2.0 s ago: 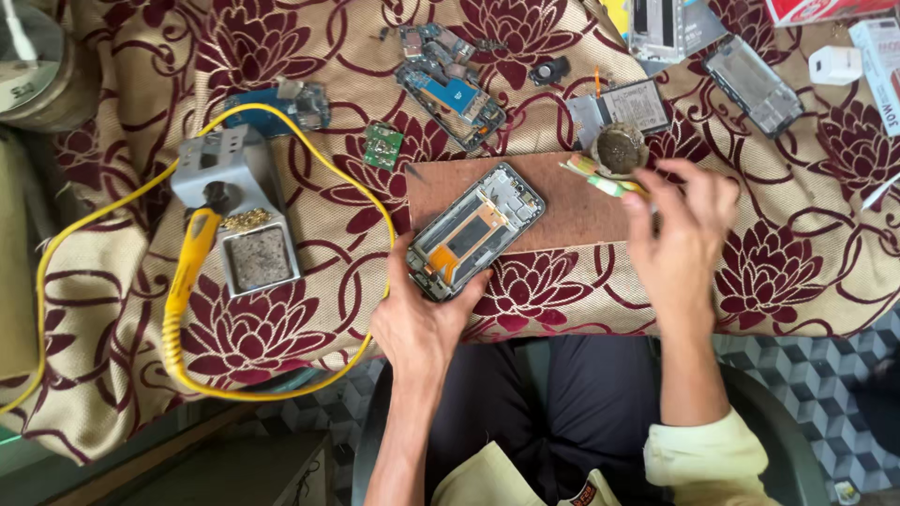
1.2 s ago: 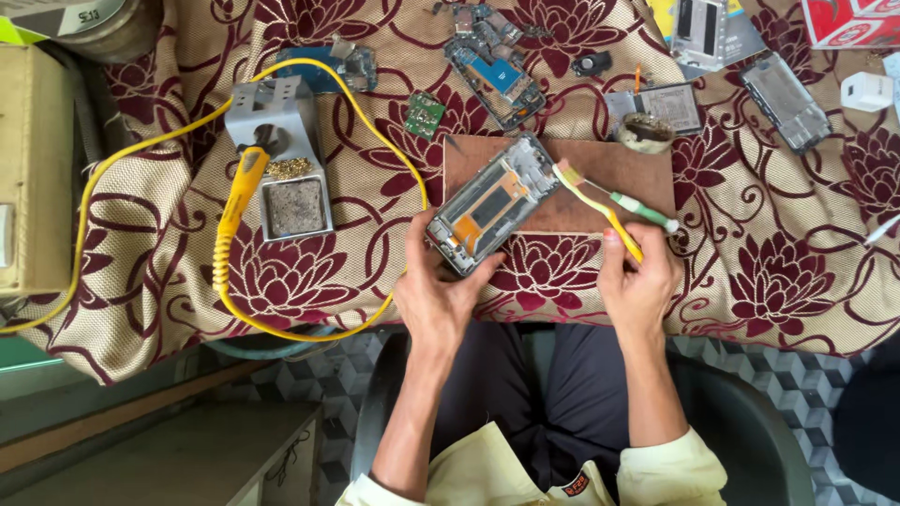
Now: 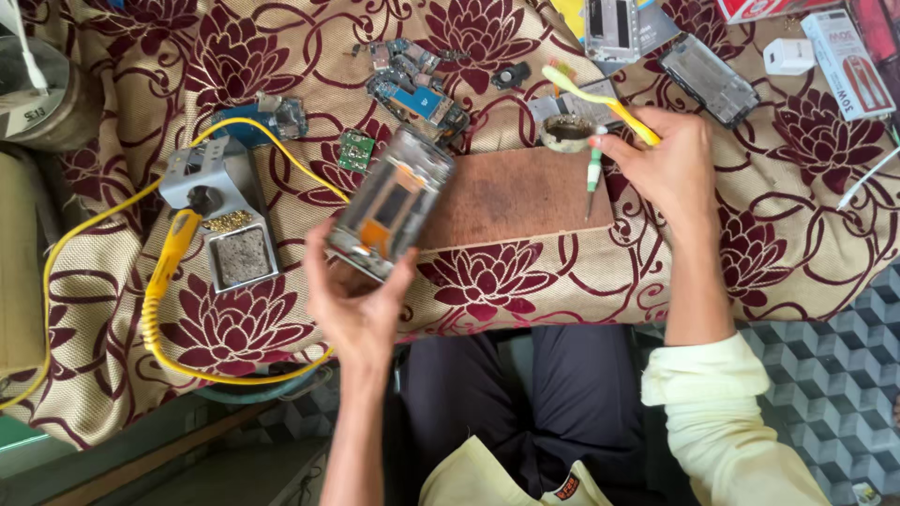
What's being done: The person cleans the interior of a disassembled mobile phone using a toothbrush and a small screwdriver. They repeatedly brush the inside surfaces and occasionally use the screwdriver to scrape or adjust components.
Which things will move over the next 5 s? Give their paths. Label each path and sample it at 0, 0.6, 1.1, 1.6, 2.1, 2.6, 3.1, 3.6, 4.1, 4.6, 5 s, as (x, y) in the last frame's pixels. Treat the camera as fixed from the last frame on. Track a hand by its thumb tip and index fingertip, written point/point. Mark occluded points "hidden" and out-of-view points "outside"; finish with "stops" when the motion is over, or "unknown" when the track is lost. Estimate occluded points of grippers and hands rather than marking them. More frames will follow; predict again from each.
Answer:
opened phone chassis with orange flex cable: (392, 202) (418, 196) (420, 194) (440, 199) (441, 189) stops
yellow toothbrush: (606, 103) (559, 131) (604, 160) (507, 192) (427, 232) (481, 184) (445, 232) (438, 248) (455, 244) (459, 254) (435, 256)
small green screwdriver: (592, 177) (597, 164) (600, 155) stops
small round flux tin: (568, 132) (561, 114) (563, 150) stops
left hand: (410, 252)/(332, 213) (427, 253)/(358, 221) (432, 248)/(359, 213) (454, 246)/(366, 211) (450, 241)/(370, 208) (451, 251)/(380, 206) (448, 259)/(381, 204) (441, 259)/(383, 207) (446, 262)/(378, 202) (450, 256)/(382, 204) (452, 254)/(383, 208)
right hand: (599, 143)/(617, 119) (577, 145)/(583, 121) (599, 173)/(612, 144) (515, 216)/(512, 196) (467, 235)/(449, 221) (501, 218)/(489, 195) (478, 249)/(460, 226) (455, 269)/(440, 250) (471, 261)/(456, 253) (477, 279)/(461, 271) (470, 283)/(448, 242)

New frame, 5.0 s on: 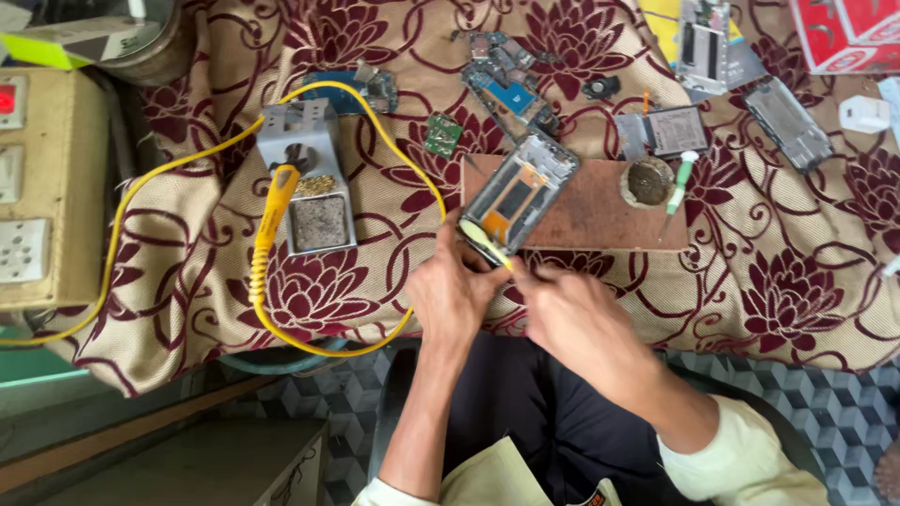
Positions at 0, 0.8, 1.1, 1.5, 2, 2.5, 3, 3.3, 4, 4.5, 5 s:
yellow toothbrush: (506, 261) (505, 262) (506, 256) (515, 257) (511, 263) (508, 250) (528, 218) (530, 209) (519, 230) (502, 251) (522, 257)
right hand: (540, 292)/(520, 250) (524, 276)/(509, 250) (533, 265)/(518, 253) (530, 273)/(517, 256) (528, 274)/(513, 250) (526, 260)/(524, 245) (536, 221)/(538, 209) (540, 216)/(540, 202) (538, 229)/(536, 218) (525, 262)/(519, 242) (528, 269)/(520, 250)

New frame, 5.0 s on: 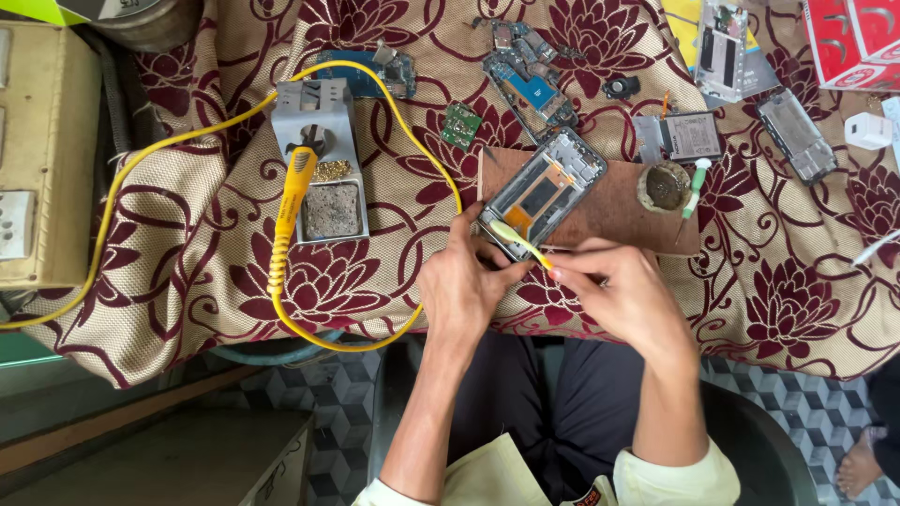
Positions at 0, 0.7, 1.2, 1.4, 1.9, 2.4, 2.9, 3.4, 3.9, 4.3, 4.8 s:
yellow toothbrush: (541, 259) (523, 262) (545, 270) (533, 252) (536, 242) (529, 239) (527, 261) (530, 244) (539, 235) (534, 235) (526, 246)
right hand: (547, 270)/(539, 251) (544, 281)/(538, 266) (549, 284)/(545, 266) (547, 269)/(544, 252) (552, 253)/(554, 239) (546, 261)/(546, 241) (538, 274)/(530, 256) (552, 276)/(537, 257) (560, 268)/(541, 236) (557, 265)/(533, 235) (557, 264)/(533, 238)

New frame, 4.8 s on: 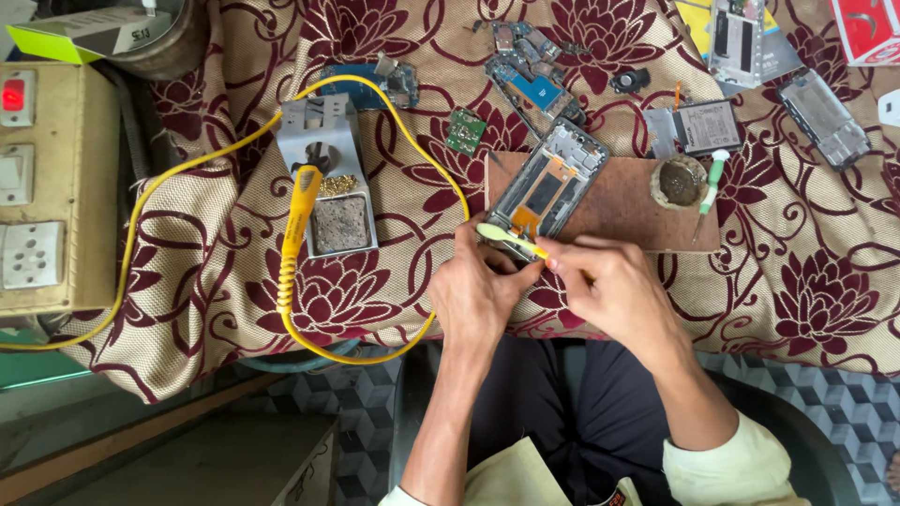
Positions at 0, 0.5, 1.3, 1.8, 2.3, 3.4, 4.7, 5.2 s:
yellow toothbrush: (536, 250) (544, 231) hidden hidden (346, 327) (545, 243) (541, 245) (553, 265)
right hand: (568, 267)/(543, 241) (571, 254)/(550, 231) (479, 433)/(449, 420) (442, 369)/(408, 359) (498, 322)/(456, 305) (573, 261)/(553, 236) (566, 271)/(548, 245) (570, 276)/(543, 252)

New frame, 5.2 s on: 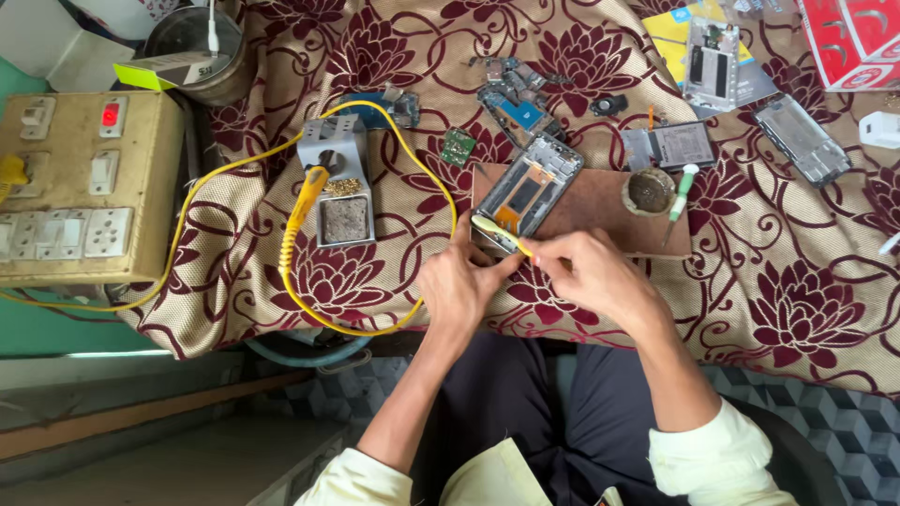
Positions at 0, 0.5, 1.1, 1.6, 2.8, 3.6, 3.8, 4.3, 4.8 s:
opened phone chassis with orange flex cable: (529, 193) (520, 195) (516, 183) stops
yellow toothbrush: (522, 247) (502, 248) (531, 258) (534, 257) (539, 256) (522, 228) (516, 228) (515, 219) (524, 240)
right hand: (536, 257)/(514, 236) (532, 266)/(526, 265) (560, 281)/(539, 258) (570, 283)/(552, 279) (547, 271)/(542, 260) (542, 247)/(537, 230) (537, 246)/(533, 224) (530, 234)/(531, 220) (553, 259)/(543, 237)

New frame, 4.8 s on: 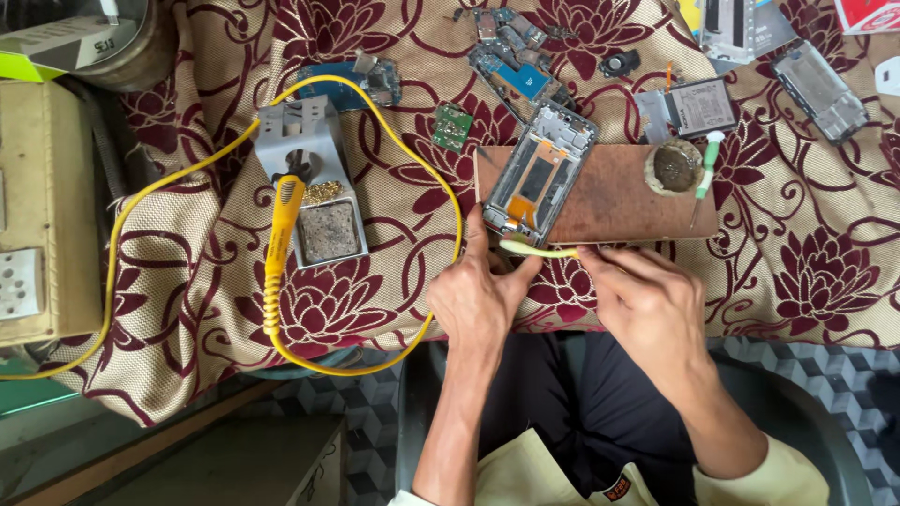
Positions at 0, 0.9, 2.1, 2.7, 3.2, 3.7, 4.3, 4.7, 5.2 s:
yellow toothbrush: (564, 253) (587, 238) (585, 245) (588, 233) (588, 235) (593, 235) (594, 234) (593, 235) (562, 255)
left hand: (538, 251)/(471, 206) (538, 253)/(470, 207) (536, 261)/(465, 205) (503, 273)/(487, 235) (511, 260)/(480, 222) (517, 251)/(481, 217) (433, 241)/(381, 234) (453, 251)/(411, 238) (540, 256)/(458, 220)
right hand: (601, 272)/(588, 249) (607, 247)/(599, 226) (598, 259)/(598, 235) (598, 247)/(590, 248) (597, 250)/(590, 249) (599, 248)/(590, 249) (600, 249)/(591, 250) (599, 250)/(590, 251) (590, 277)/(575, 249)

